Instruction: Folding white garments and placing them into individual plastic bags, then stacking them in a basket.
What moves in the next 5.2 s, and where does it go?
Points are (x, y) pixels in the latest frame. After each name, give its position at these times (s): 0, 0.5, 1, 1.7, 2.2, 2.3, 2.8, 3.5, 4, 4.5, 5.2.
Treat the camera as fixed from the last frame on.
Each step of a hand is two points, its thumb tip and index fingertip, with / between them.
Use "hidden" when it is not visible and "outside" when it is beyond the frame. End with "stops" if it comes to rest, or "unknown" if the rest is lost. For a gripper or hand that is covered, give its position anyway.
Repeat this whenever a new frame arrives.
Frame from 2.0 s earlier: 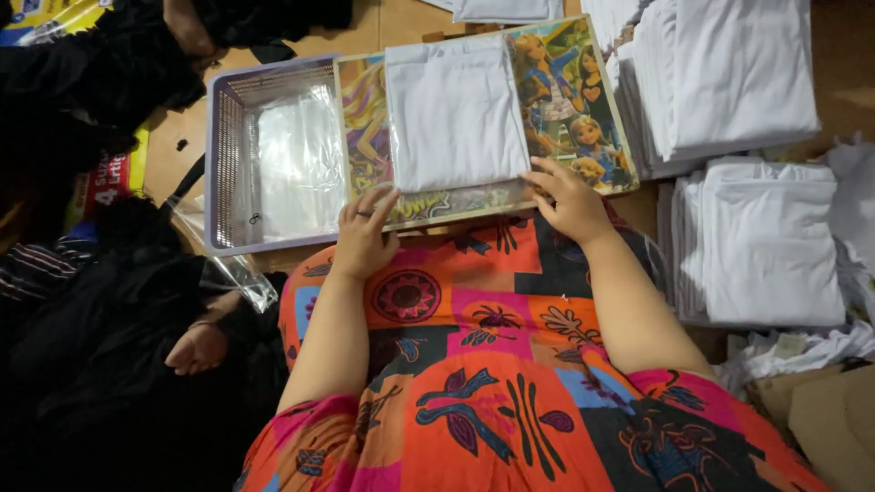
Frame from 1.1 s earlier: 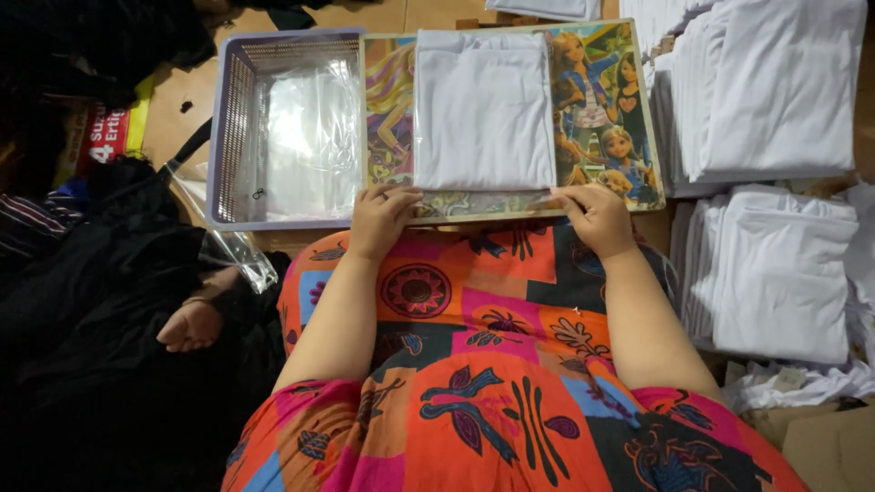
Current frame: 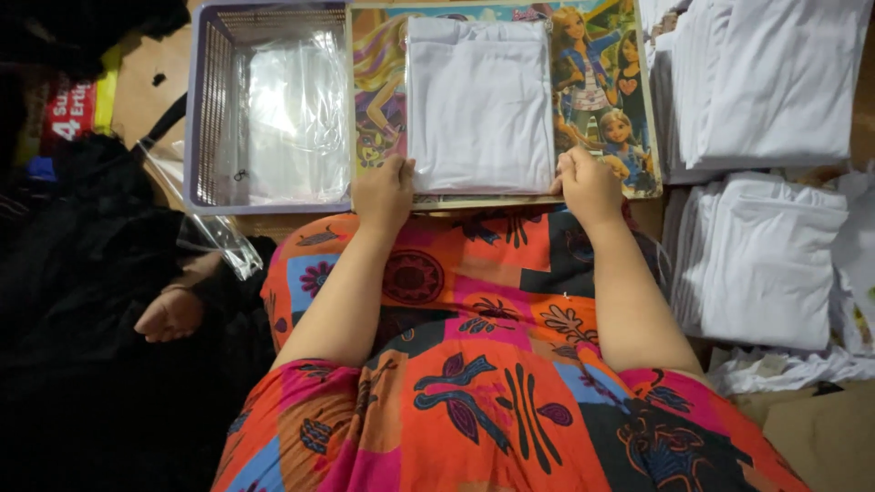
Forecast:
folded white garment in clear plastic bag: (480, 107) (480, 111) (485, 109) (477, 111) (506, 147) (517, 92) outside stops
left hand: (412, 161)/(402, 172) (405, 160)/(398, 173) (409, 165)/(397, 134) (457, 201)/(442, 154) (407, 162)/(412, 138) (405, 167)/(413, 143) (434, 182)/(443, 168) (440, 182)/(450, 164) (440, 184)/(448, 165) (434, 192)/(437, 165) (300, 205)/(296, 210)
right hand: (558, 159)/(561, 174) (555, 157)/(563, 168) (552, 168)/(570, 158) (512, 182)/(545, 142) (547, 186)/(562, 164) (556, 129)/(576, 116) (507, 147)/(497, 125) (629, 284)/(642, 248) (780, 315)/(763, 324) (758, 276)/(813, 278) (526, 219)/(503, 211)

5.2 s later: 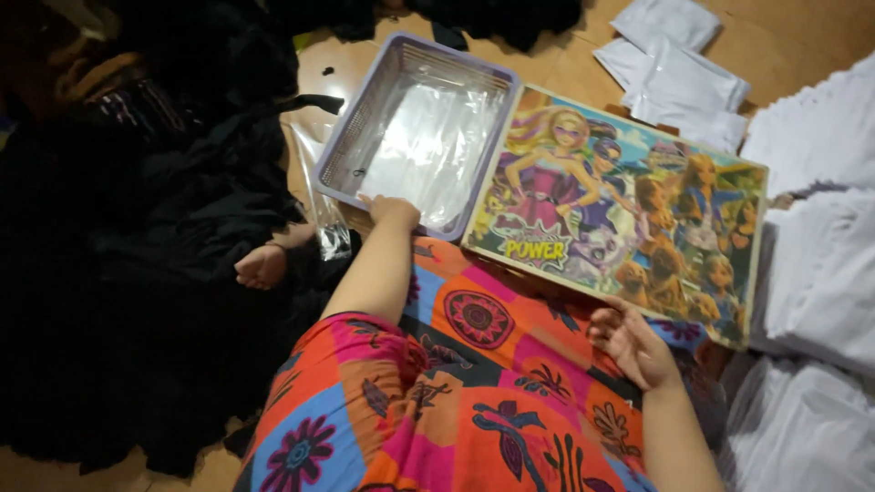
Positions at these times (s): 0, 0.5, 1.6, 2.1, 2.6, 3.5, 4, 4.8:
clear plastic bag: (427, 148) (435, 142) (268, 121) (607, 302) (597, 318) (583, 287) (593, 292) (601, 282)
left hand: (411, 212)/(402, 215) (415, 211)/(409, 204) (345, 174)/(321, 169) (581, 352)/(586, 329) (577, 319)/(575, 271) (582, 325)/(593, 284) (574, 308)/(588, 268) (568, 292)/(567, 253)
right hand: (630, 315)/(608, 298) (638, 313)/(610, 291) (618, 317)/(596, 296) (604, 330)/(621, 294) (596, 327)/(607, 309) (617, 325)/(665, 295) (671, 316)/(658, 306) (655, 319)/(657, 310)

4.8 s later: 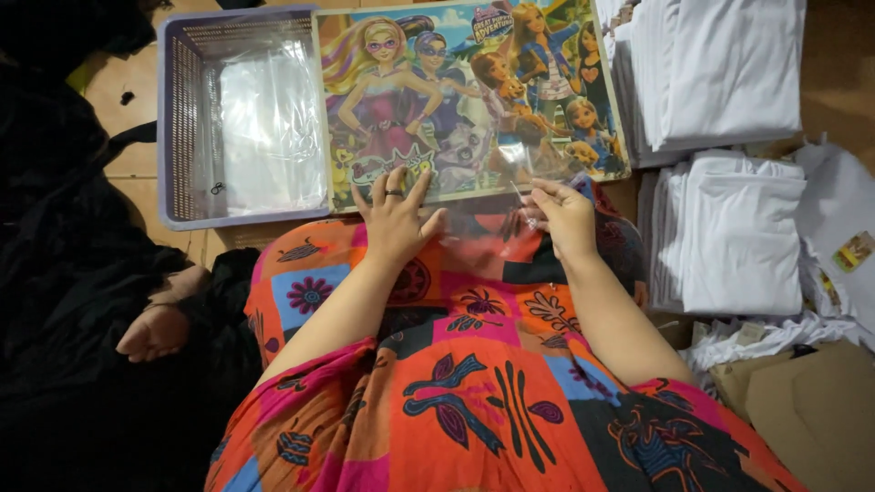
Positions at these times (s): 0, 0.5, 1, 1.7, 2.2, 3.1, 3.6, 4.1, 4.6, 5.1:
clear plastic bag: (472, 184) (478, 141) (407, 205) (422, 174) (462, 161) (487, 158) (461, 180) (440, 207) (382, 237) (382, 237)
folded white garment: (741, 235) (741, 235) (741, 235) (741, 235) (741, 235) (769, 228) (858, 231) (602, 94) (469, 167) (472, 160)
left hand: (445, 210)/(427, 174) (446, 210)/(428, 163) (311, 148)/(367, 130) (433, 205)/(415, 157) (451, 147)/(424, 108) (458, 170)/(459, 128) (443, 156)/(429, 102) (415, 129)/(405, 88) (404, 146)/(369, 130) (422, 166)/(366, 118)
right hand: (537, 192)/(537, 182) (578, 135)/(577, 122) (512, 241)/(501, 229) (471, 243)/(475, 182) (492, 240)/(491, 210) (807, 277)/(792, 269) (807, 288)/(797, 275) (591, 188)/(599, 192) (538, 176)/(540, 178) (504, 118)/(518, 92)

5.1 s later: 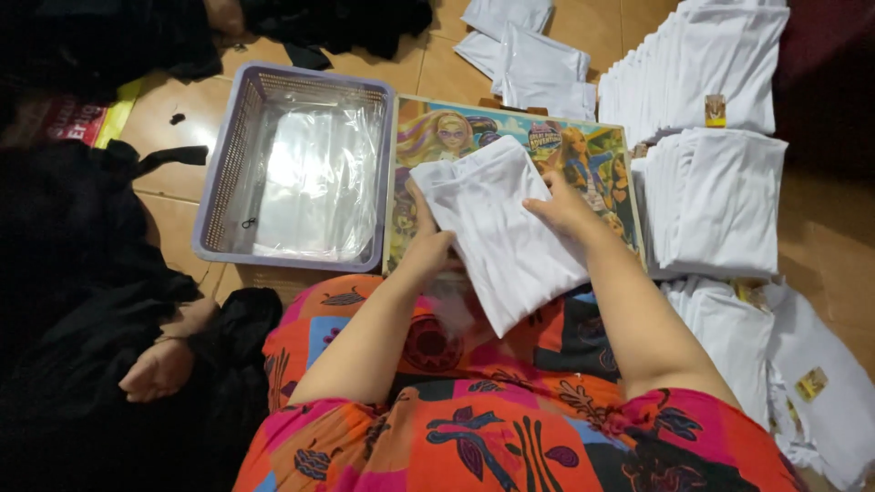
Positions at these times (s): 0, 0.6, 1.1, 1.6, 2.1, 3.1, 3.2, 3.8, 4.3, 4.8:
clear plastic bag: (455, 294) (455, 294) (455, 294) (455, 294) (474, 249) (531, 255) (531, 256) (525, 262) (519, 251) (521, 255)
folded white garment: (500, 232) (518, 210) (524, 247) (507, 263) (562, 284) (575, 300) (573, 299) (561, 299) stops
left hand: (455, 228)/(411, 178) (471, 227)/(461, 177) (461, 206)/(431, 157) (466, 225)/(467, 202) (469, 249)/(465, 214) (473, 254)/(469, 233) (478, 273)/(463, 250) (475, 270)/(466, 262) (471, 252)/(463, 251) (473, 274)/(464, 262)
right hand: (523, 204)/(536, 185) (509, 199)/(522, 195) (526, 239)/(532, 245) (517, 257)/(515, 246) (571, 259)/(567, 250) (563, 265)/(551, 253) stops

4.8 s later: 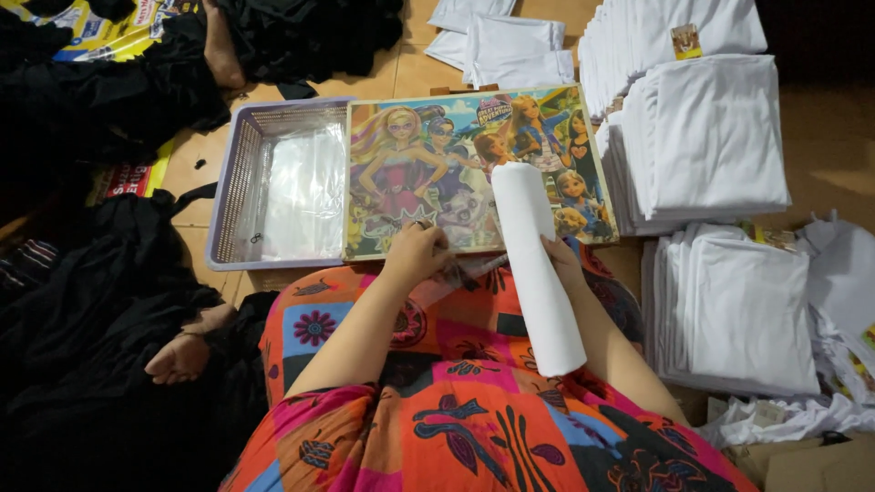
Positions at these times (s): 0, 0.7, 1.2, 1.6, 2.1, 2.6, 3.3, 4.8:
clear plastic bag: (451, 221) (455, 209) (457, 206) (455, 206) (470, 189) (476, 188) (463, 197) (466, 199)
folded white garment: (537, 268) (539, 270) (539, 269) (537, 273) (506, 296) (508, 291) (493, 276) (491, 222)
left hand: (450, 257)/(440, 247) (450, 241)/(444, 223) (448, 243)/(440, 230) (440, 229)/(432, 228) (431, 205)/(431, 205) (471, 228)/(464, 227) (490, 245)/(484, 244) (445, 244)/(425, 221)
right hand: (547, 241)/(534, 226) (546, 246)/(534, 234) (547, 244)/(534, 231) (546, 247)/(531, 234) (503, 263)/(497, 261) (497, 256)/(498, 257) (494, 243)/(499, 249) (439, 227)/(437, 191)

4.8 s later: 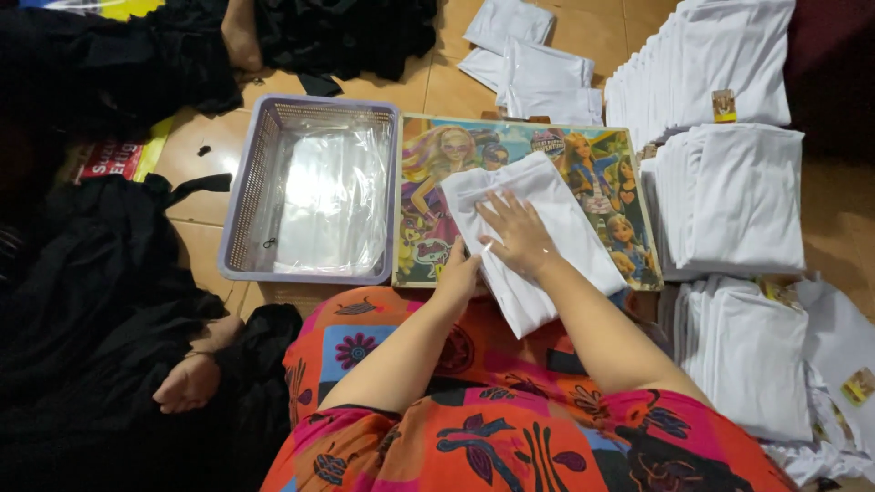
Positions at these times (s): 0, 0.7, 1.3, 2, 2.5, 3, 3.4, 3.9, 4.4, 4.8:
clear plastic bag: (517, 219) (506, 213) (509, 227) (503, 223) (504, 252) (502, 205) (498, 210) (504, 232) (503, 248) (500, 213)
folded white garment: (530, 242) (518, 235) (507, 251) (501, 246) (504, 279) (503, 191) (498, 195) (504, 215) (503, 235) (500, 200)
left hand: (483, 260)/(461, 233) (477, 266)/(471, 251) (440, 272)/(439, 275) (436, 273)/(438, 271) (448, 298)/(447, 299) (446, 272)/(449, 275) (434, 257)/(433, 270) (448, 288)/(440, 292) (454, 305)/(442, 313) (441, 272)/(438, 274)
right hand: (478, 241)/(476, 204) (594, 224)/(587, 217) (557, 286)/(566, 298) (564, 296)/(555, 287) (556, 308)/(553, 309) (554, 280)/(547, 281) (564, 265)/(553, 269) (561, 278)/(559, 290) (545, 304)/(552, 311) (554, 269)/(556, 263)

